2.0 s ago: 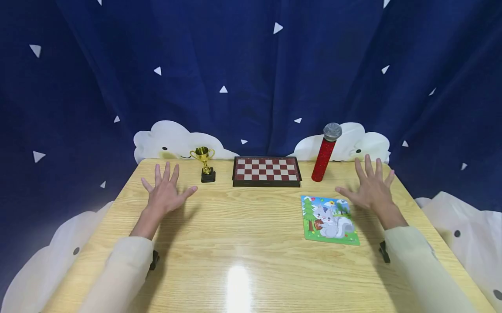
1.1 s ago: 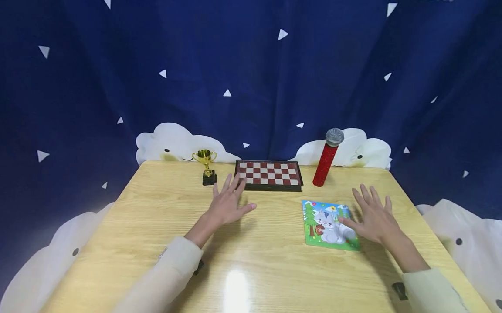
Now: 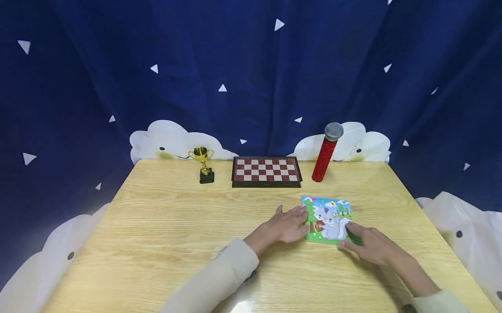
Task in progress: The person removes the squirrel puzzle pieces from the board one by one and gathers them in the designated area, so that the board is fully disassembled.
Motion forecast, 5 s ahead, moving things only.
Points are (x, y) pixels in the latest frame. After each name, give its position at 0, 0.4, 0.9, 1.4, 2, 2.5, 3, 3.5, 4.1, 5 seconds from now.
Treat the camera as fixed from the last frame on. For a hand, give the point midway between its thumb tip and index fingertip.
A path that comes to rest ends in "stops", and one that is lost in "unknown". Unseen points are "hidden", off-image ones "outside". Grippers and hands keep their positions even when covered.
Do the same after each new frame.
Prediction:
squirrel puzzle board: (328, 220) (327, 220) (316, 221) (302, 221) (274, 220) (256, 221) (243, 223) stops
left hand: (311, 218) (312, 228) (300, 229) (287, 229) (257, 230) (237, 232) (225, 236) (232, 233) (251, 229) (253, 233)
right hand: (344, 231) (343, 235) (333, 235) (322, 235) (296, 235) (277, 235) (265, 239) (268, 227) (262, 207) (257, 210)

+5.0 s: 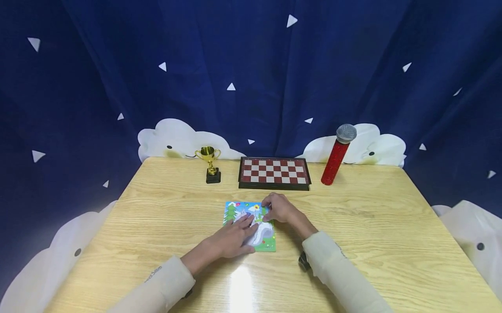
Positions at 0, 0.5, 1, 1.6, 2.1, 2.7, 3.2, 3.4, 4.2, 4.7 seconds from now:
puzzle piece with sun and small trees: (264, 212) (263, 212) (263, 212) (264, 211) (283, 208) (315, 208) (330, 211) (331, 212) stops
right hand: (264, 213) (264, 213) (263, 210) (265, 203) (286, 198) (320, 199) (333, 204) (334, 205) (332, 202) (300, 201)

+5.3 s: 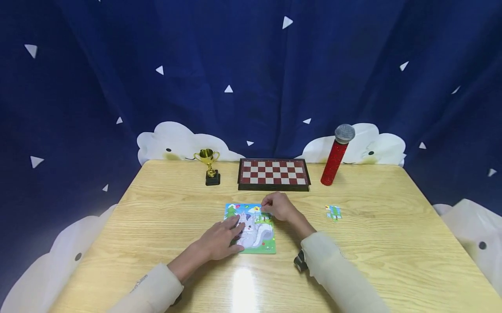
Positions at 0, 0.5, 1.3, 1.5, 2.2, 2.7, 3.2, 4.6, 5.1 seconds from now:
puzzle piece with blue sky and cloud: (249, 214) (250, 214) (249, 213) (250, 213) (267, 207) (295, 207) (311, 210) hidden (311, 211)
right hand: (264, 208) (257, 212) (256, 207) (257, 207) (275, 200) (304, 202) (319, 204) (285, 203) (261, 206)

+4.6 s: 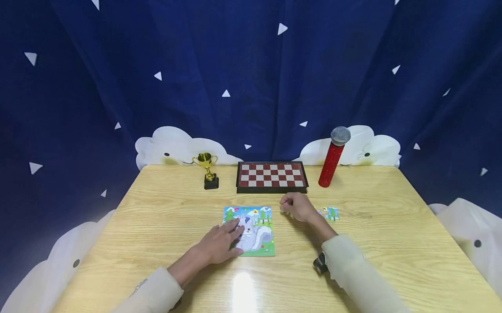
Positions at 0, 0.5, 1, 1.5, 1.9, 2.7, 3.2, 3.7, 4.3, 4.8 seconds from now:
puzzle piece with green treetop: (233, 216) (233, 216) (233, 216) (233, 217) (233, 217) (235, 214) (256, 209) (278, 208) (291, 211) (291, 213)
right hand: (284, 205) (260, 208) (246, 213) (241, 214) (241, 211) (246, 205) (263, 201) (286, 201) (300, 204) (297, 206)

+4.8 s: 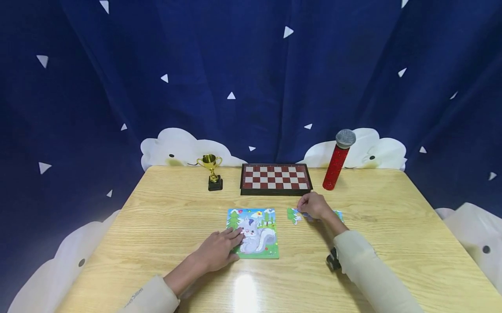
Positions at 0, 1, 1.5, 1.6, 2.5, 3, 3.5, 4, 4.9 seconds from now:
puzzle piece with squirrel tail: (267, 233) (267, 233) (267, 234) (268, 234) (267, 232) (278, 226) (304, 224) (324, 227) (342, 236)
left hand: (244, 246) (253, 248) (262, 253) stops
right hand: (301, 208) (283, 218) (269, 224) (269, 225) (270, 224) (283, 218) (311, 216) (331, 220) (347, 229)

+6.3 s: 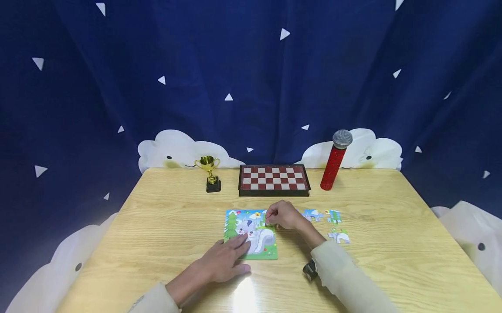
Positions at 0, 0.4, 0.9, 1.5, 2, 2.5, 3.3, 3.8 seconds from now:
puzzle piece with squirrel face: (249, 232) (249, 232) (248, 233) (249, 232) (257, 227) (285, 226) (315, 232) (318, 234)
right hand: (269, 220) (258, 223) (253, 225) (252, 222) (260, 216) (288, 213) (317, 221) (319, 223)

